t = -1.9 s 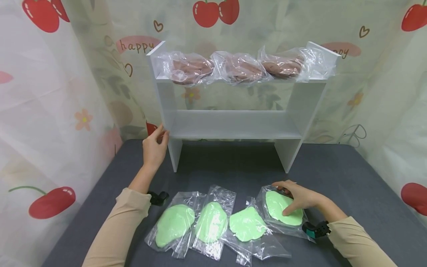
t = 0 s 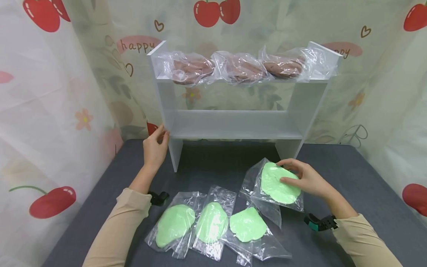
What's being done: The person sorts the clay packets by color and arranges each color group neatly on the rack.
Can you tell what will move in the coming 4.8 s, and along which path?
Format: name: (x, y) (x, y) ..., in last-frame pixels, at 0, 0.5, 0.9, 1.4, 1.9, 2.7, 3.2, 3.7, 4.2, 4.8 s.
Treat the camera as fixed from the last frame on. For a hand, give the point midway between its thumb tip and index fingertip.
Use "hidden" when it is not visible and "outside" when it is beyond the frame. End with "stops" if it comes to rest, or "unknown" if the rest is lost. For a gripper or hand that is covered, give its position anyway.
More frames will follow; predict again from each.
green clay packet: (280, 183) (271, 172) (262, 163) (249, 149) (229, 138) (206, 128) (200, 124) (198, 120) stops
right hand: (276, 172) (271, 163) (263, 156) (252, 143) (237, 136) (213, 126) (207, 122) (205, 117) (200, 120) (202, 120)

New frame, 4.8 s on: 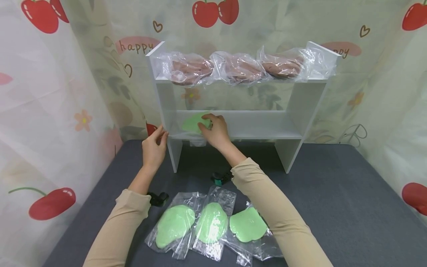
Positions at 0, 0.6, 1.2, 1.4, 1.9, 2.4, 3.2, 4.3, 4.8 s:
green clay packet: (248, 225) (248, 225) (248, 225) (248, 225) (248, 225) (248, 225) (250, 214) (236, 178) (231, 161)
right hand: (201, 121) (212, 126) (236, 165) (241, 177) (246, 199) (246, 210) (250, 199) (243, 166) (240, 151)

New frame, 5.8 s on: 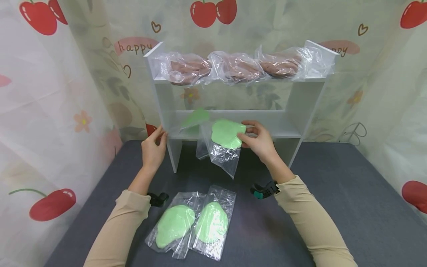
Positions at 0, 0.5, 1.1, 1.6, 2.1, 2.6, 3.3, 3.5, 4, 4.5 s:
green clay packet: (228, 134) (230, 128) (251, 122) (248, 114) (228, 123) stops
right hand: (238, 128) (241, 122) (262, 115) (257, 114) (235, 122) (238, 124) (231, 153) (227, 165) (222, 187) (217, 195)

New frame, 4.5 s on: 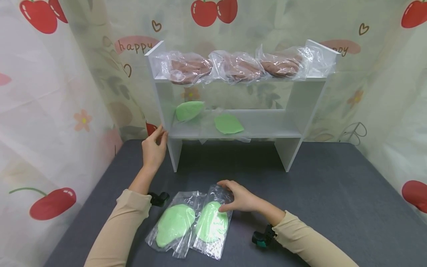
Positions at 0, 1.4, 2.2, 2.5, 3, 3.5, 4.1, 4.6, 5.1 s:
green clay packet: (212, 222) (216, 221) (224, 197) (227, 188) (234, 171) (242, 152) (257, 124) (261, 121) (251, 123)
right hand: (218, 194) (222, 201) (236, 182) (240, 174) (251, 154) (257, 148) (269, 126) (268, 125) (259, 128)

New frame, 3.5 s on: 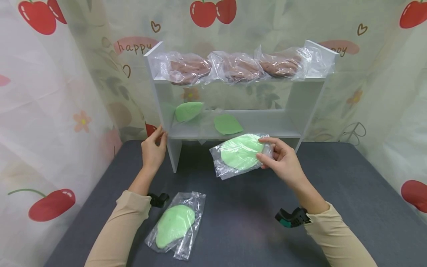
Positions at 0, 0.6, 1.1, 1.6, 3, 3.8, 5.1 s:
green clay packet: (242, 152) (256, 125) (261, 121) (250, 124) stops
right hand: (256, 148) (268, 127) (267, 125) (259, 129) (234, 162) (207, 201) (198, 206)

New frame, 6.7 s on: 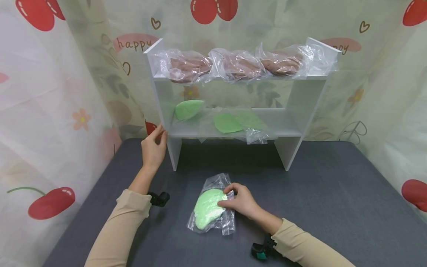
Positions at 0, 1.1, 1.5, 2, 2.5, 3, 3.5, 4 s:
green clay packet: (210, 208) (218, 197) (226, 185) (244, 158) (258, 139) (272, 125) (276, 117) (275, 120)
right hand: (221, 196) (230, 179) (237, 176) (253, 157) (265, 143) (280, 128) (284, 119) (281, 119)

